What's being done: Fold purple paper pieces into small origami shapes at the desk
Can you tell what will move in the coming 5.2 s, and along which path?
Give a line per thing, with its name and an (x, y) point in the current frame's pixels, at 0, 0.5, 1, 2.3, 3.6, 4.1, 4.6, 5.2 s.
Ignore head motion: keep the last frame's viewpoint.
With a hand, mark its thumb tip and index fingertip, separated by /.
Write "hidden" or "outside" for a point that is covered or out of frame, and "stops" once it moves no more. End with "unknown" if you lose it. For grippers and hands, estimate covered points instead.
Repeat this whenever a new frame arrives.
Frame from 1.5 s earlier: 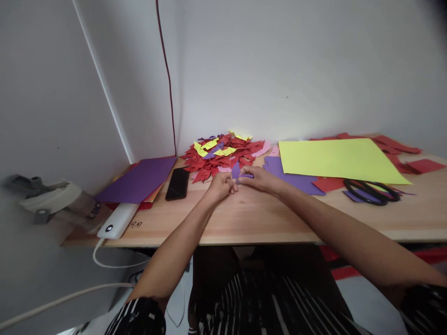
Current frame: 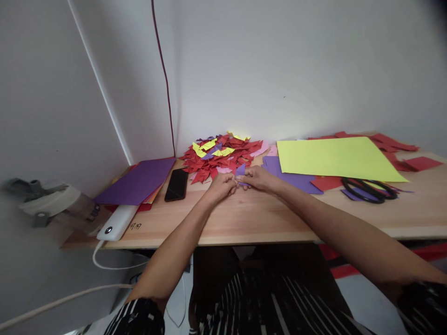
left hand: (237, 184)/(236, 188) (237, 181)/(235, 186) (235, 184)/(235, 187) (230, 171)/(229, 167) (235, 176)/(239, 176) (233, 177)/(236, 177) stops
right hand: (234, 179)/(244, 186) (235, 177)/(242, 182) (236, 179)/(242, 182) (240, 168)/(243, 169) (236, 175)/(242, 177) (235, 178)/(241, 178) stops

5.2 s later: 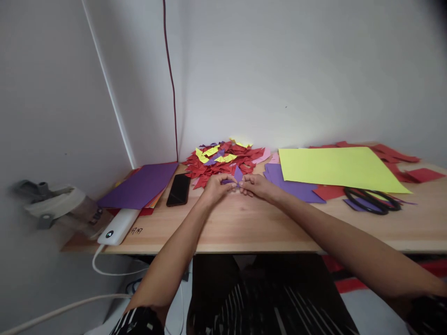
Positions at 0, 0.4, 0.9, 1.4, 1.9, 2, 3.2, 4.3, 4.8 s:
left hand: (238, 185)/(236, 184) (238, 189)/(236, 188) (239, 186)/(233, 185) (239, 183)/(233, 181) (236, 182)/(230, 175) (237, 181)/(230, 174) (238, 177)/(232, 181) (241, 179)/(234, 180) (236, 174)/(234, 180)

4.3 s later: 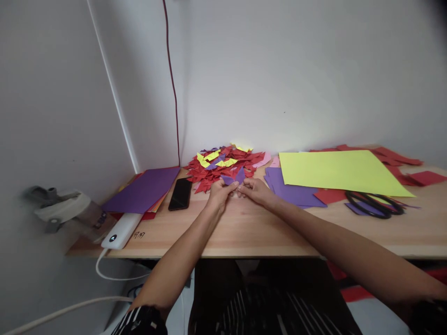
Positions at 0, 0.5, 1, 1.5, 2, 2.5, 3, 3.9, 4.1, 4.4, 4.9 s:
left hand: (241, 183)/(235, 185) (237, 178)/(235, 184) (242, 183)/(242, 178) (241, 181)/(241, 186) (238, 181)/(233, 183) (244, 187)/(240, 189) stops
right hand: (235, 188)/(241, 192) (237, 183)/(242, 190) (244, 181)/(241, 182) (241, 183)/(239, 185) (238, 183)/(241, 183) (239, 184)/(245, 186) stops

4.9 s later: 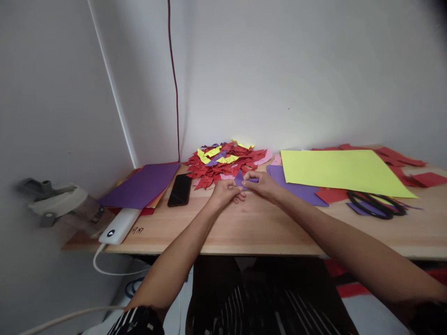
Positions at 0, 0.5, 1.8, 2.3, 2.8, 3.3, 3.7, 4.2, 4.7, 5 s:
small folded purple paper piece: (241, 181) (244, 178) (246, 177) (244, 176) (244, 176) (242, 177) (242, 177) (243, 181) (243, 185) (251, 189)
left hand: (246, 188)/(239, 190) (245, 188)/(240, 190) (247, 187)/(243, 192) (247, 187)/(243, 192) (248, 188)/(245, 192) (245, 187)/(242, 193) (243, 184)/(240, 192) (239, 181)/(237, 177) (237, 183)/(236, 181) (242, 183)/(242, 181)
right hand: (241, 184)/(247, 184) (240, 184)/(246, 184) (242, 181)/(249, 189) (242, 179)/(249, 189) (243, 179)/(248, 189) (242, 178)/(246, 184) (249, 169)/(248, 167) (245, 179)/(247, 179) (251, 169)/(249, 171) (259, 163)/(255, 169)

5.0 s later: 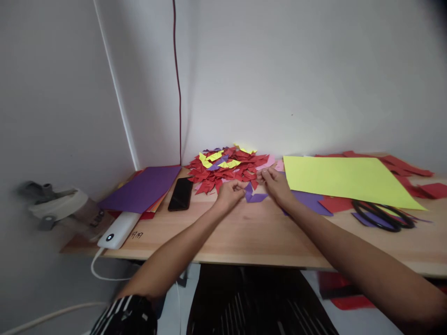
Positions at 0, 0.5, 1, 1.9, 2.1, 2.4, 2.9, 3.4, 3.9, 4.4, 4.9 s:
small folded purple paper piece: (254, 195) (242, 187) (241, 186) (241, 184) (240, 184) (240, 186) (240, 188) (239, 188) (240, 189) (239, 188) (243, 194)
left hand: (245, 189)/(245, 187) (235, 186)/(232, 182) (236, 186)/(235, 183) (234, 181)/(239, 182) (234, 184)/(236, 182) (236, 185)/(236, 182) (235, 185)/(235, 183) (234, 186)/(236, 183) (235, 186)/(237, 182) (235, 186)/(238, 183) (237, 190)/(239, 187)
right hand: (263, 169)/(259, 175) (249, 170)/(250, 170) (243, 185)/(244, 184) (247, 183)/(245, 183) (246, 182)/(243, 182) (245, 184)/(244, 184) (245, 185)/(242, 185) (245, 184)/(241, 185) (241, 185)/(243, 188) (240, 183)/(242, 188) (241, 188)/(244, 191)

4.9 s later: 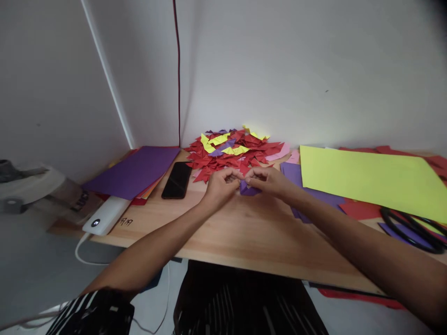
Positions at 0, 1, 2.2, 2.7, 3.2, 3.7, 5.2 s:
small folded purple paper piece: (247, 188) (245, 198) (244, 190) (244, 187) (243, 184) (244, 185) (251, 175)
left hand: (239, 182)/(243, 180) (242, 189)/(238, 192) (241, 186)/(241, 187) (240, 185)/(243, 187) (239, 183)/(243, 184) (242, 184)/(245, 188) (251, 197)/(250, 200)
right hand: (245, 181)/(247, 184) (246, 190)/(246, 193) (248, 186)/(247, 187) (249, 185)/(247, 185) (254, 183)/(250, 182) (249, 184)/(248, 185) (251, 186)/(251, 191)

